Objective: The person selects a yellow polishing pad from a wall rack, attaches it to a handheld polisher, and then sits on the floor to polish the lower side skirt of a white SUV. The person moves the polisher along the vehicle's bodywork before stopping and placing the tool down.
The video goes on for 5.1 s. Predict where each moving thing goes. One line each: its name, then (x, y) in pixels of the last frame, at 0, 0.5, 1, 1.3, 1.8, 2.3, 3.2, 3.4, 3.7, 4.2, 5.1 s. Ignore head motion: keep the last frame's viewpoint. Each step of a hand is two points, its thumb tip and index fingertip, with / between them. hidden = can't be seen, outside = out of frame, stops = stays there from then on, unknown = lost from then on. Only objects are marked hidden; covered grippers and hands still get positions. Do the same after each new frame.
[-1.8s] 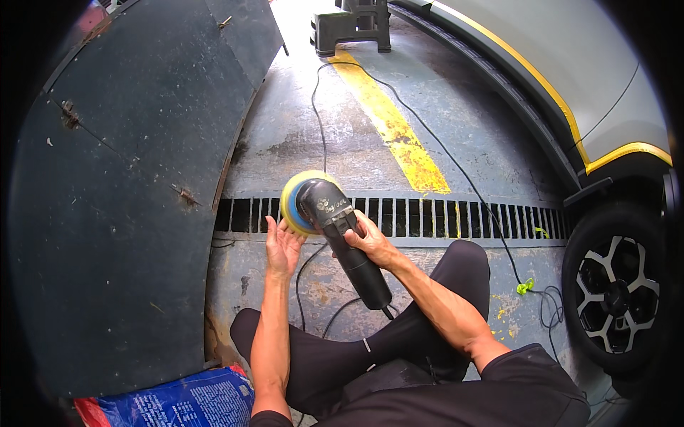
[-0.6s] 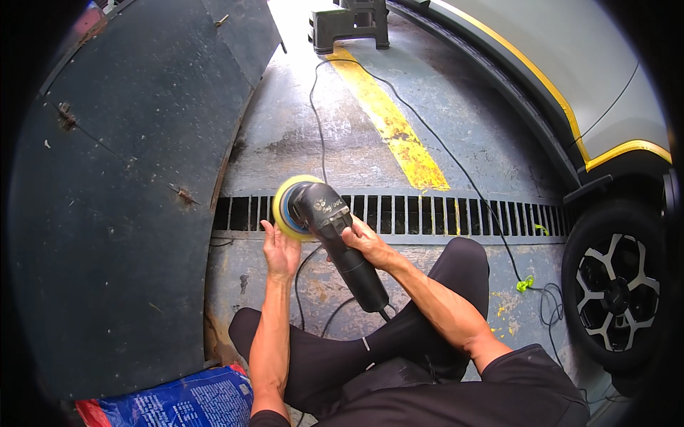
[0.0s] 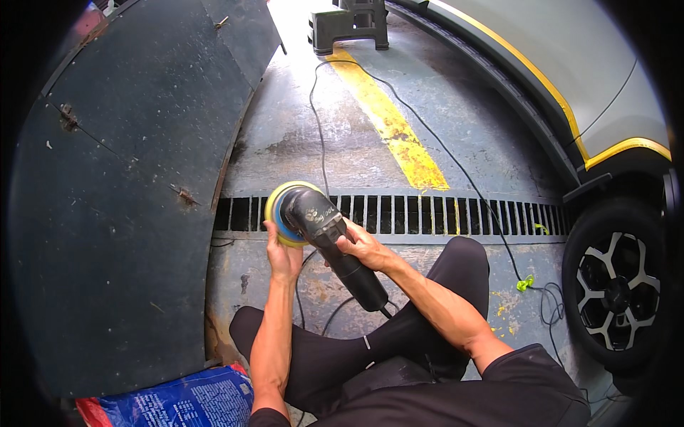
yellow polishing pad: (283, 211) (282, 206) (259, 208) (271, 212) (269, 210) (271, 208) (282, 212) (270, 212) (279, 212) (281, 210) (284, 206)
left hand: (265, 220)/(286, 203) (266, 222)/(285, 208) (235, 218)/(251, 206) (264, 213)/(268, 207) (262, 215)/(268, 213) (253, 214)/(264, 205) (271, 215)/(281, 211) (256, 215)/(265, 210) (268, 214)/(278, 208) (269, 214)/(282, 207) (270, 215)/(284, 210)
right hand: (335, 242)/(322, 223) (333, 248)/(321, 227) (355, 243)/(326, 220) (352, 243)/(328, 218) (344, 247)/(327, 218) stops

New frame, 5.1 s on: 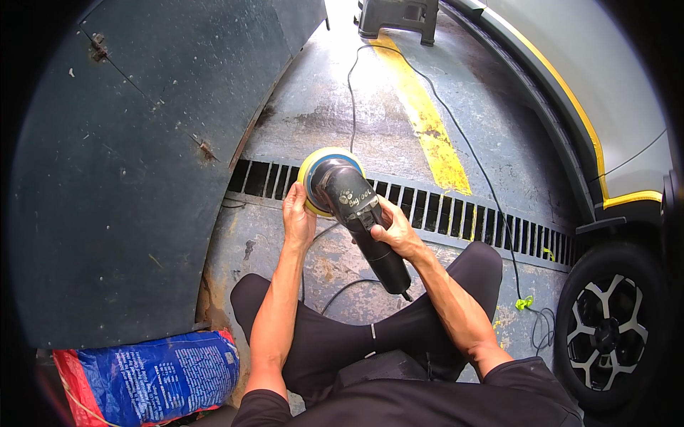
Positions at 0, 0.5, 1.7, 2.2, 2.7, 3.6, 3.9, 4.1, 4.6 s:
black electric polisher: (360, 215) (352, 224) (348, 226) (359, 220) stops
yellow polishing pad: (315, 176) (312, 176) (289, 202) (326, 180) stops
left hand: (297, 183)/(312, 180) (275, 184)/(307, 173) (271, 175)/(315, 159) (286, 179)/(318, 179) (296, 179)/(320, 184) (299, 178)/(327, 185) (295, 179)/(324, 186) stops
right hand: (374, 231)/(355, 203) (362, 253)/(350, 205) (367, 237)/(344, 219) (350, 229)/(357, 212) (354, 224)/(359, 208) (356, 222)/(360, 207) (356, 222)/(359, 208) (356, 222)/(359, 208) (354, 232)/(357, 208)

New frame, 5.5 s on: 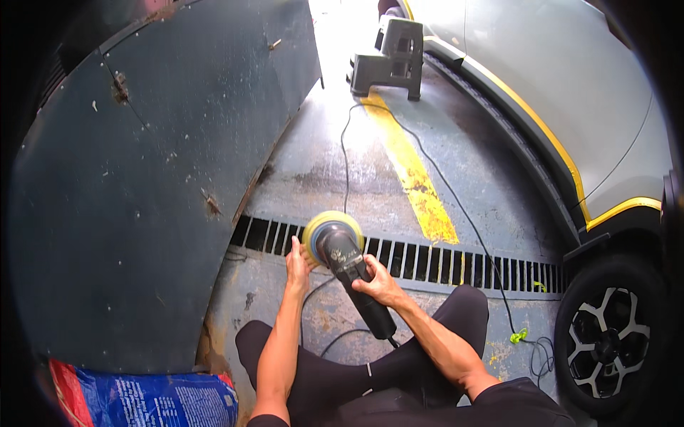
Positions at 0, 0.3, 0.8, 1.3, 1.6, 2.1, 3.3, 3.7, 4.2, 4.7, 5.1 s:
black electric polisher: (352, 272) (352, 266) (353, 265) (327, 178) hidden hidden hidden hidden hidden hidden hidden
yellow polishing pad: (323, 231) (324, 222) (320, 220) (190, 44) hidden hidden hidden hidden hidden hidden hidden
left hand: (291, 236)/(314, 240) (293, 235)/(319, 239) (291, 236)/(320, 226) (194, 118)/(258, 91) unknown
right hand: (349, 283)/(351, 262) (350, 277)/(352, 254) (356, 279)/(351, 251) (389, 259)/(321, 200) unknown

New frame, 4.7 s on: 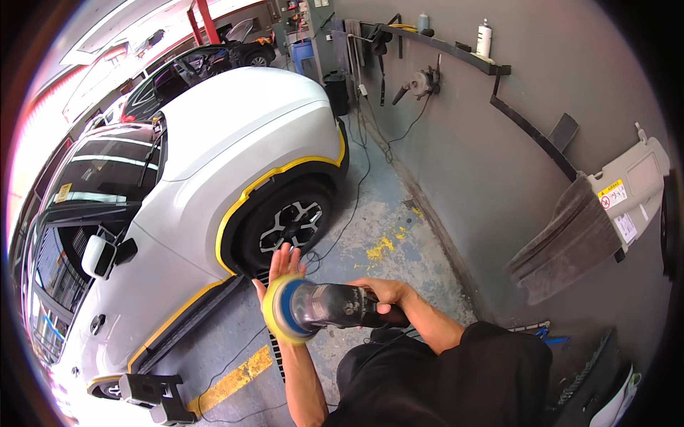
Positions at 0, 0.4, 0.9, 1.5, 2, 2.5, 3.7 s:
black electric polisher: (344, 305) (335, 299) (302, 298) (366, 412) (561, 422) (604, 396) (604, 396)
yellow polishing pad: (280, 309) (281, 311) (264, 324) outside (623, 385) (630, 349) (623, 361)
left hand: (252, 281)/(278, 248) (256, 299)/(280, 274) (285, 420)/(281, 398) (370, 358)/(336, 406) (534, 422)/outside (595, 408)/(601, 391) (570, 408)/(572, 412)
right hand: (386, 313)/(332, 299) (384, 298)/(337, 292) (336, 277)/(296, 291) (363, 358)/(306, 411) (526, 393)/outside (569, 397)/(572, 417) (423, 417)/outside

